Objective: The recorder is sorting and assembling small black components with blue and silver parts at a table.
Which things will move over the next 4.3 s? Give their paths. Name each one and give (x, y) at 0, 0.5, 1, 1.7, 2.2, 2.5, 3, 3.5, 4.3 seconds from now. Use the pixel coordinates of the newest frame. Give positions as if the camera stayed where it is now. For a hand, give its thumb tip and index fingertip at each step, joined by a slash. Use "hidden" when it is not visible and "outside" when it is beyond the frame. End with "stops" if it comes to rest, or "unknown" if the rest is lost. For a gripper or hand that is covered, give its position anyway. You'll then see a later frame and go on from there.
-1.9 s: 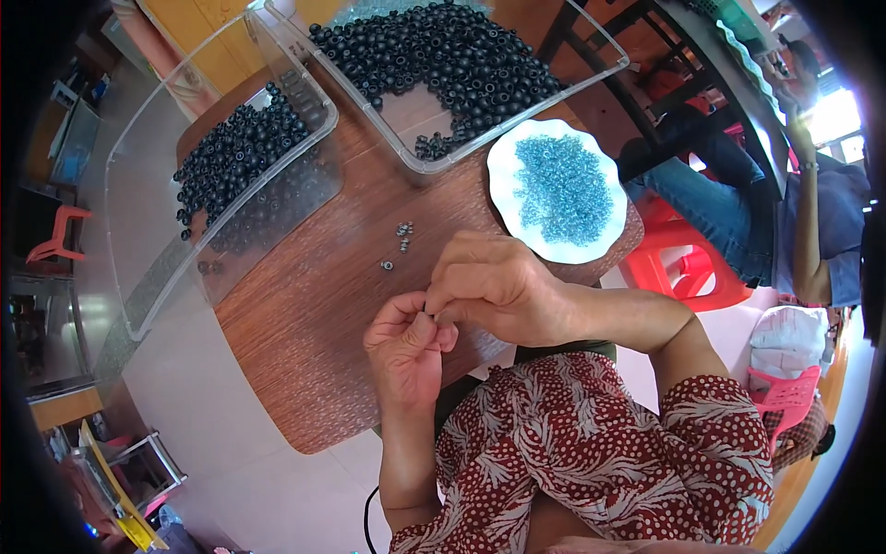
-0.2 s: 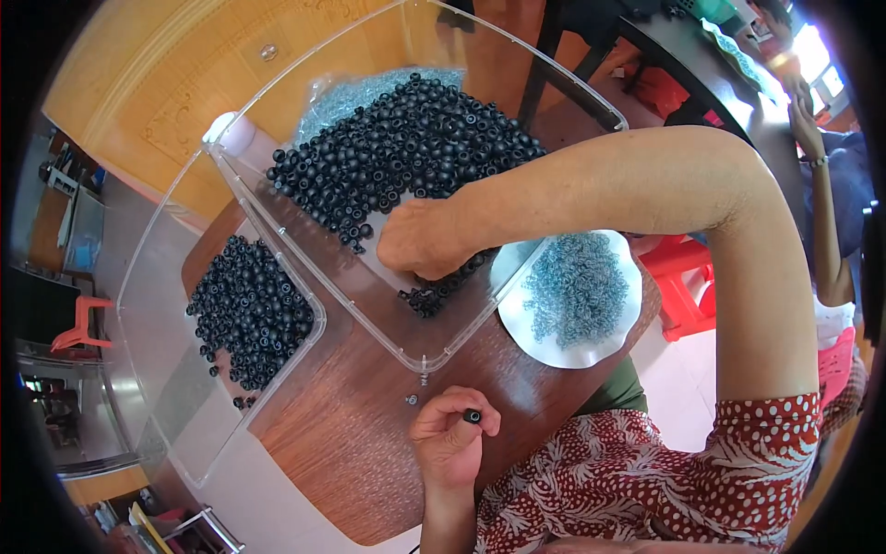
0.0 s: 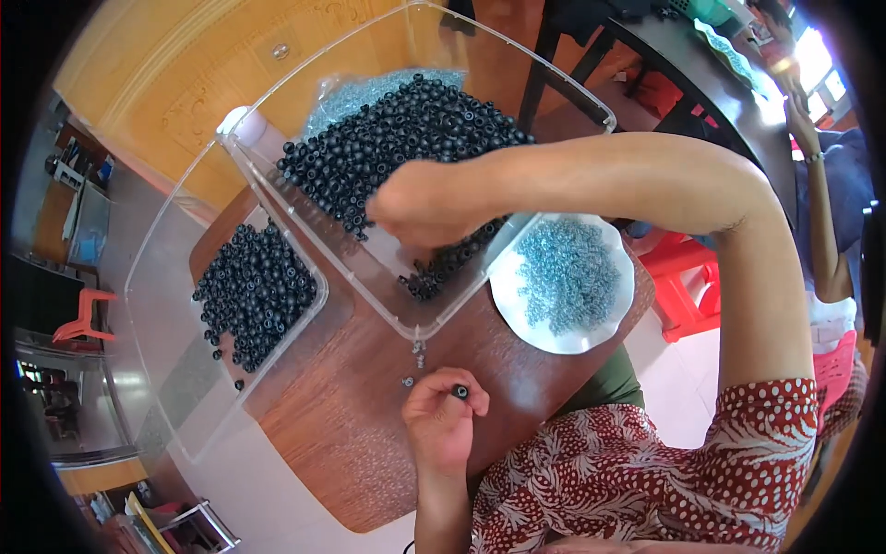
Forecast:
black round bead: (461, 392) (449, 414) (457, 426) (469, 424) (480, 419) (481, 418) (476, 417) (483, 418) (475, 416)
left hand: (459, 400)/(460, 383) (442, 424)/(450, 407) (447, 439)/(455, 415) (467, 433)/(465, 410) (478, 426)/(474, 407) (477, 424)/(478, 406) (467, 425)/(474, 401) (482, 423)/(478, 406) (475, 423)/(474, 407)
right hand: (407, 230)/(401, 222) (482, 414)/(469, 402) (482, 431)/(473, 419) (479, 427)/(481, 417) (486, 415)/(492, 407) (491, 415)/(494, 406) (489, 416)/(491, 411) (495, 420)/(496, 406) (485, 418)/(491, 404)

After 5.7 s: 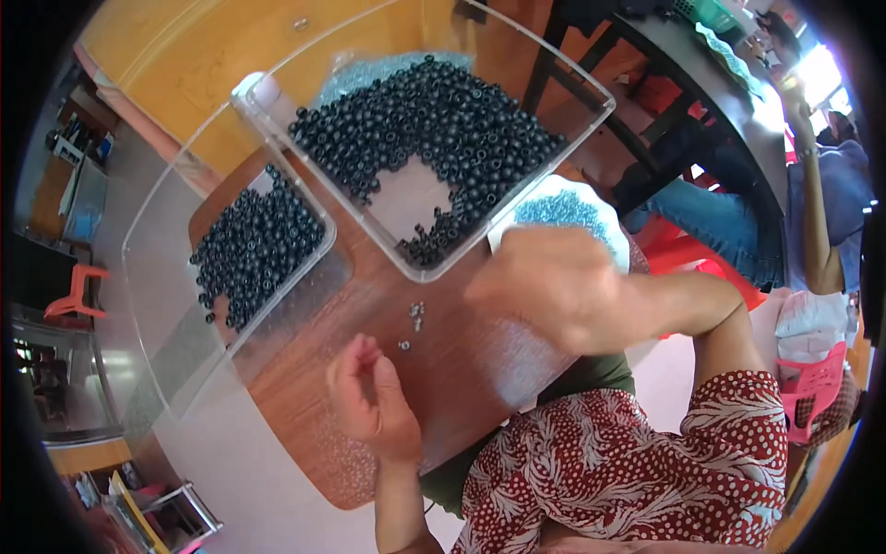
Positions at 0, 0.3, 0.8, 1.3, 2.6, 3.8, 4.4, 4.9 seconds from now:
black round bead: hidden hidden hidden hidden (470, 382) (468, 394) (437, 396) (437, 391)
left hand: (380, 358)/(361, 339) (436, 348)/(424, 332) (473, 362)/(481, 341) (474, 356)/(480, 335) (455, 386)/(474, 372) (457, 397)/(467, 377) (427, 404)/(441, 386) (427, 397)/(439, 384)
right hand: (489, 306)/(481, 296) (437, 154)/(432, 149) (411, 186)/(410, 182) (393, 186)/(390, 179) (494, 385)/(474, 369) (485, 400)/(463, 385) (433, 311)/(428, 292) (450, 316)/(451, 305)

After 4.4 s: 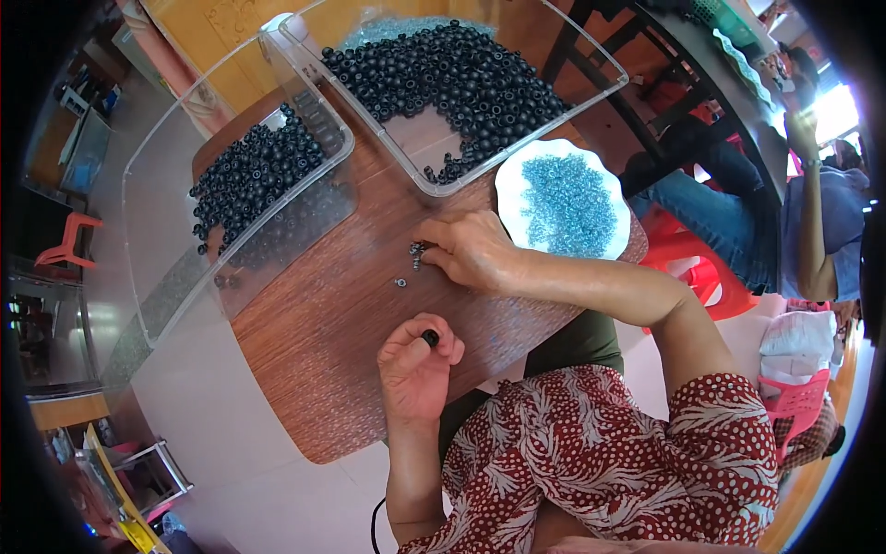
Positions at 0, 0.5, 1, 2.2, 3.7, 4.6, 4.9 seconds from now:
black round bead: (429, 338) (429, 332) (447, 328) (477, 310) (480, 302) (477, 301) (477, 295)
left hand: (418, 345)/(434, 328) (419, 338)/(432, 326) (435, 332)/(449, 316) (470, 316)/(476, 301) (475, 305)/(482, 297) (473, 304)/(478, 293) (471, 301)/(479, 290)
right hand: (430, 257)/(427, 239) (448, 262)/(450, 249) (465, 342)/(467, 320) (527, 202)/(530, 190) (445, 150)/(445, 145) (427, 163)/(427, 164) (425, 162)/(426, 158)

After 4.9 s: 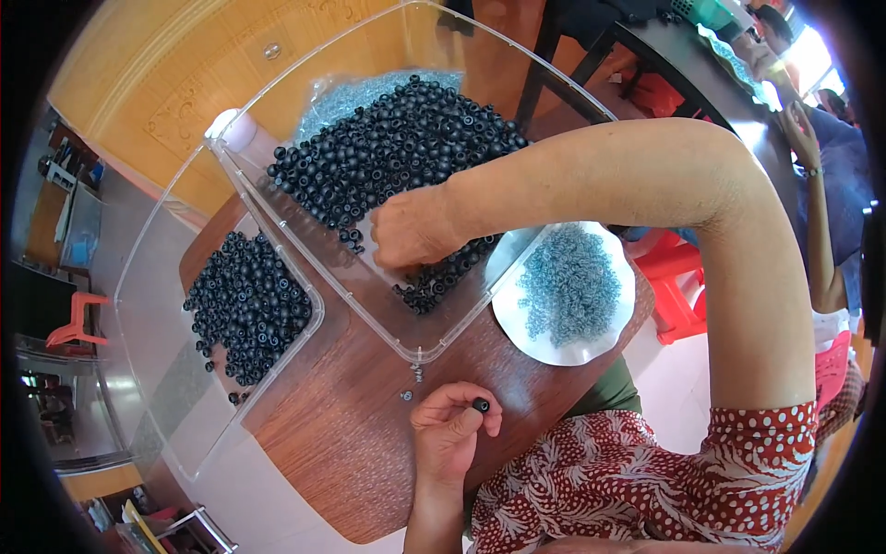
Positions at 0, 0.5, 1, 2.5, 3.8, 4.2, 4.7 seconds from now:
black round bead: (480, 404) (467, 411) (481, 441) (506, 446) hidden hidden hidden
small black insert: hidden (471, 391) (491, 442) hidden hidden hidden hidden
left hand: (475, 413)/(483, 396) (462, 421)/(467, 401) (471, 453)/(477, 428) (510, 454)/(504, 434) (331, 436)/(291, 417) (403, 418)/(388, 394) (404, 404)/(398, 391)
right hand: (408, 258)/(408, 252) (486, 390)/(464, 378) (507, 445)/(496, 436) (517, 454)/(496, 435) (416, 219)/(410, 211) (414, 239)/(413, 238) (435, 236)/(428, 235)

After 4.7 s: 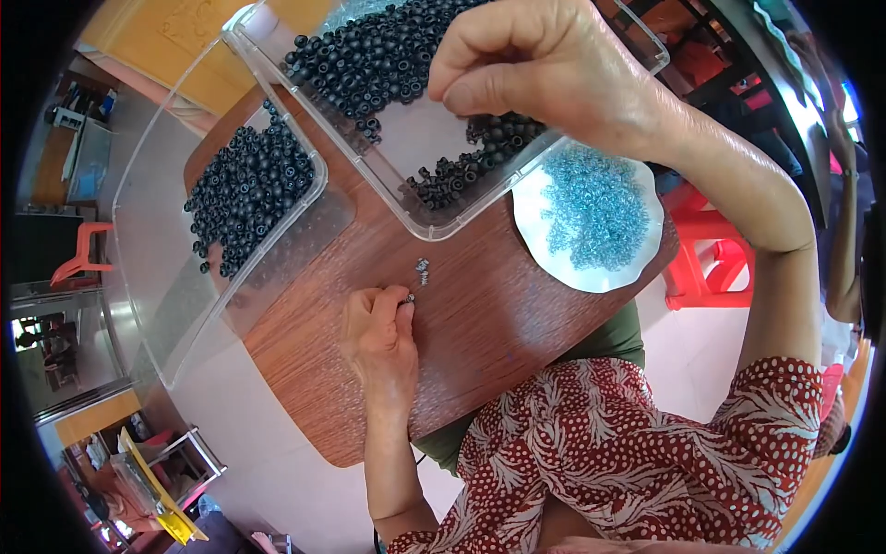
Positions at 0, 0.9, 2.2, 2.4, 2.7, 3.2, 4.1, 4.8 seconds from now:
black round bead: hidden hidden hidden hidden hidden hidden (456, 163) (475, 342)
small silver-blue ring part: (410, 298) (449, 309) (441, 300) (448, 281) (448, 281) (448, 281) (448, 281) hidden
left hand: (406, 310)/(401, 293) (447, 315)/(442, 306) (431, 306)/(422, 300) (430, 309)/(417, 299) (442, 310)/(422, 295) (428, 310)/(417, 302) (424, 310)/(416, 302) (458, 348)/(454, 316)
right hand: (472, 95)/(465, 94) (463, 319)/(460, 299) (476, 280)/(469, 271) (479, 281)/(470, 267) (496, 302)/(490, 287) (480, 82)/(467, 80) (490, 170)/(479, 137) (494, 346)/(483, 325)

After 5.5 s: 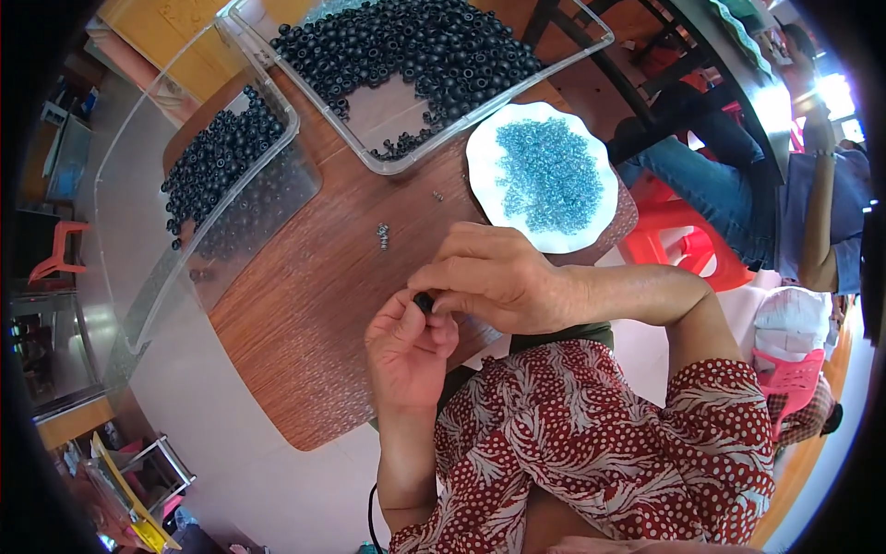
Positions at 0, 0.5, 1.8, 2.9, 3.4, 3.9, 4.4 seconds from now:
black round bead: (424, 302) (420, 298) (423, 296) (427, 283) (428, 279) (419, 271) (422, 290)
small black insert: hidden hidden hidden hidden hidden (388, 123) (463, 270)
left hand: (408, 304)/(426, 287) (408, 299)/(421, 291) (411, 305)/(418, 284) (424, 284)/(432, 277) (422, 278)/(431, 273) (413, 271)/(419, 266) (411, 297)/(425, 280)
right hand: (444, 308)/(424, 287) (455, 261)/(447, 237) (441, 304)/(438, 287) (405, 90)/(403, 83) (398, 143)/(396, 146) (401, 125)/(398, 111) (480, 271)/(473, 260)

